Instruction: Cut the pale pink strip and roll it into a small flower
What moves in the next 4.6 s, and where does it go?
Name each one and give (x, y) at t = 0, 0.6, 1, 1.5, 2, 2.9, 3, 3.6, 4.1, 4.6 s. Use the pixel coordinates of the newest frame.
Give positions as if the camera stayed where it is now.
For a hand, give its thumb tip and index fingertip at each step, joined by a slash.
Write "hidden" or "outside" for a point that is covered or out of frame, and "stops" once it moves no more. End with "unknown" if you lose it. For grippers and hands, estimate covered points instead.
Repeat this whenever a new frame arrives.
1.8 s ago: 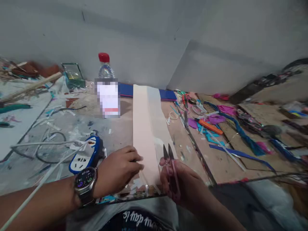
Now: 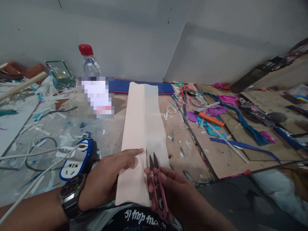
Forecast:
pale pink paper strip: (142, 142) (144, 145) (145, 147) stops
pink thread snips: (158, 185) (159, 176) (161, 171) (164, 172) (166, 172) (162, 174) (162, 174) (158, 175) (159, 177) (161, 179)
right hand: (156, 172)/(146, 171) (155, 168)/(145, 167) (158, 164)/(151, 164) (163, 165)/(157, 166) (164, 163)/(159, 173) (161, 166)/(165, 173) (161, 167)/(164, 174) (157, 167)/(158, 173) (159, 167)/(161, 174) (159, 168)/(159, 175)

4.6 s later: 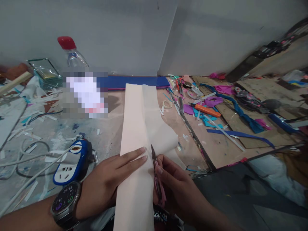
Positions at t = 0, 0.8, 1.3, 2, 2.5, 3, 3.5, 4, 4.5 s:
pink thread snips: (158, 175) (156, 173) (156, 176) (155, 176) (156, 176) (157, 175) (158, 178) (159, 182) (160, 180)
left hand: (131, 178)/(148, 158) (132, 181)/(148, 159) (132, 180)/(148, 159) (132, 180)/(147, 160) (130, 179)/(148, 159) (130, 180)/(147, 160) (130, 182)/(148, 163) (131, 181)/(148, 162) (131, 185)/(149, 167)
right hand: (155, 164)/(157, 171) (154, 163)/(155, 167) (153, 165)/(155, 170) (153, 166)/(155, 171) (152, 165)/(157, 171) (154, 164)/(155, 167) (154, 167)/(156, 170) (157, 170)/(157, 178) (156, 168)/(156, 172)

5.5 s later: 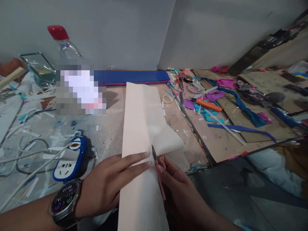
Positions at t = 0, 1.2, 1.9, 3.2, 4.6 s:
pink thread snips: (159, 175) (160, 174) (161, 174) (162, 181) (162, 179)
right hand: (156, 164)/(157, 170) (157, 161)/(160, 167) (158, 163)/(162, 170) (160, 168)/(165, 175) (159, 166)/(164, 174)

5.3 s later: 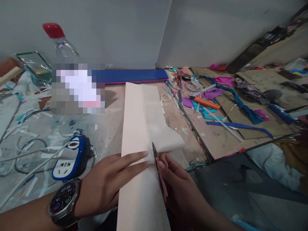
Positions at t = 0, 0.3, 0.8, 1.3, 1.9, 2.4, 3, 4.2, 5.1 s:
pale pink paper strip: (142, 144) (142, 144) (141, 145) (144, 150) (141, 146) (140, 146) (133, 146) (134, 145) (136, 147)
pink thread snips: (160, 172) (160, 173) (161, 183) (164, 186) (177, 203) (165, 182) (153, 184) (155, 188) (153, 190)
left hand: (132, 182)/(148, 163) (130, 181)/(148, 163) (126, 154)/(139, 142) (136, 156)/(132, 134) (137, 139)/(133, 130) (140, 149)/(130, 120) (134, 154)/(133, 136) (135, 155)/(125, 126) (137, 159)/(134, 135)
right hand: (158, 161)/(162, 169) (158, 161)/(164, 170) (159, 171)/(164, 176) (162, 174)/(160, 181) (184, 223)/(182, 210) (163, 170)/(160, 178) (151, 185)/(155, 189) (152, 182)/(155, 177) (149, 182)/(152, 177)

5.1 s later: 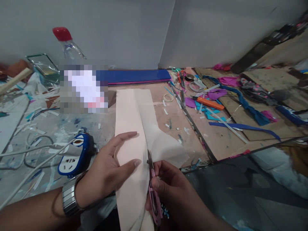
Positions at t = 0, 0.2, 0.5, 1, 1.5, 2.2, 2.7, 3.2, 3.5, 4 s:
right hand: (150, 179)/(153, 175) (152, 181)/(150, 172) (152, 182)/(145, 173) (155, 178)/(144, 185) (154, 184)/(146, 188) (155, 179)/(151, 189) (154, 172)/(145, 182) (151, 176)/(141, 185) (152, 174)/(142, 184) (152, 173)/(142, 187)

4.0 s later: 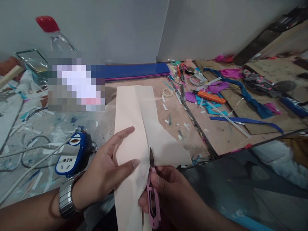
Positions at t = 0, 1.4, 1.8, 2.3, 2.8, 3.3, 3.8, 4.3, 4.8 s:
pink thread snips: (153, 189) (155, 193) (154, 188) (155, 186) (155, 179) (154, 174) (154, 174) (154, 170) (154, 162)
right hand: (151, 172)/(141, 186) (152, 178)/(143, 183) (153, 173)/(143, 186) (152, 172)/(143, 187) (155, 168)/(145, 187) (152, 161)/(146, 179) (151, 162)/(145, 176) (154, 155)/(147, 173) (152, 152)/(144, 156)

